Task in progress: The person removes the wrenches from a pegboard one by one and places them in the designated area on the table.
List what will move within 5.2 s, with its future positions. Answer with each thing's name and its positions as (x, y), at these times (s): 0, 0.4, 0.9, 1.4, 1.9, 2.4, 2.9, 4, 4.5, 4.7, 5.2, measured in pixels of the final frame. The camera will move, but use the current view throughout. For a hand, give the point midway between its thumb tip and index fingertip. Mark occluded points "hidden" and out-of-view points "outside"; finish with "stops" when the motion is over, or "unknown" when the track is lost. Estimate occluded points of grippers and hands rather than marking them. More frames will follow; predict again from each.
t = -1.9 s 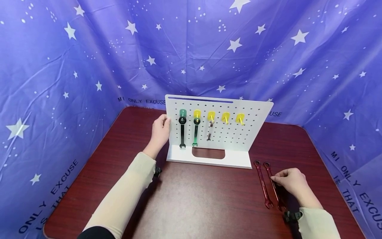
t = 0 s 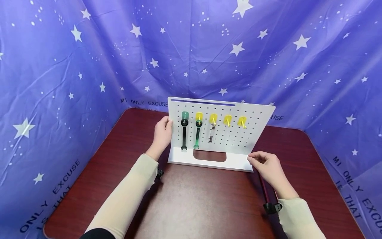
right hand: (252, 159) (246, 157) (241, 158) (236, 155) (230, 151) (229, 150) (226, 147) (222, 144) (220, 142) (219, 141) (217, 138)

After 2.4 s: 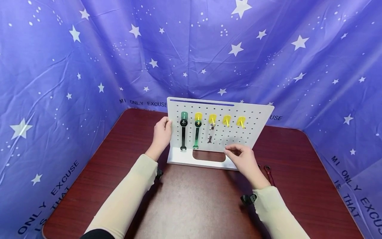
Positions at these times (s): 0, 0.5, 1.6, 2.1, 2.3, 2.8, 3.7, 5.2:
right hand: (228, 150) (226, 147) (221, 144) (219, 142) (219, 141) (216, 138) (213, 135) (214, 142)

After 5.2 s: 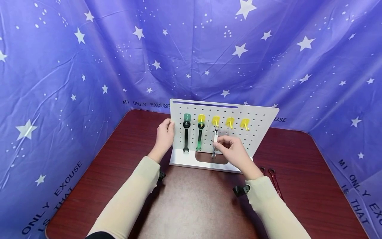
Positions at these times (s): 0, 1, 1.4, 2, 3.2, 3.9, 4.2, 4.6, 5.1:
small silver wrench: (215, 143) (216, 145) (217, 145) (216, 144) (220, 147) (226, 151) (227, 153) (229, 156) (232, 158)
right hand: (217, 144) (219, 145) (219, 144) (218, 143) (222, 148) (228, 152) (229, 153) (231, 155) (234, 158)

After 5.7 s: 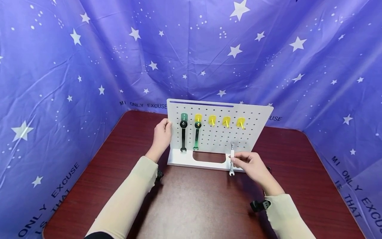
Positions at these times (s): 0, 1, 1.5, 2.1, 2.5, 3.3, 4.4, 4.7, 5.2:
small silver wrench: (232, 159) (238, 163) (242, 166) (247, 168) (250, 169) (257, 171) (269, 176) (273, 177) (279, 179)
right hand: (234, 159) (241, 164) (244, 166) (249, 168) (252, 170) (259, 172) (272, 175) (276, 177) (282, 180)

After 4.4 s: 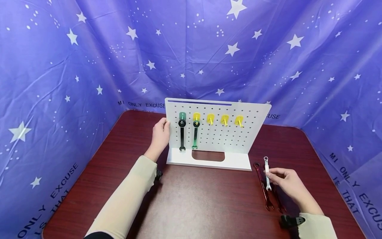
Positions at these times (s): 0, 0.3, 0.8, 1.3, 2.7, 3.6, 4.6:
small silver wrench: (267, 174) (272, 175) (277, 176) (279, 178) (280, 182) hidden hidden
right hand: (270, 173) (274, 175) (280, 177) (283, 178) (287, 180) (271, 168) (253, 161)

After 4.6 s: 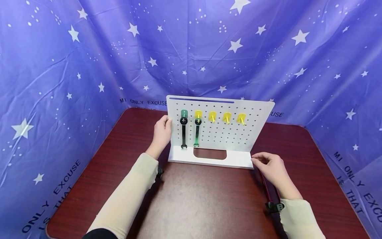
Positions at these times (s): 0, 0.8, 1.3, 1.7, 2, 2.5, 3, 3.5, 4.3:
right hand: (256, 160) (244, 157) (237, 156) (232, 155) (227, 154) (220, 151) (214, 147) (209, 142) (202, 134)

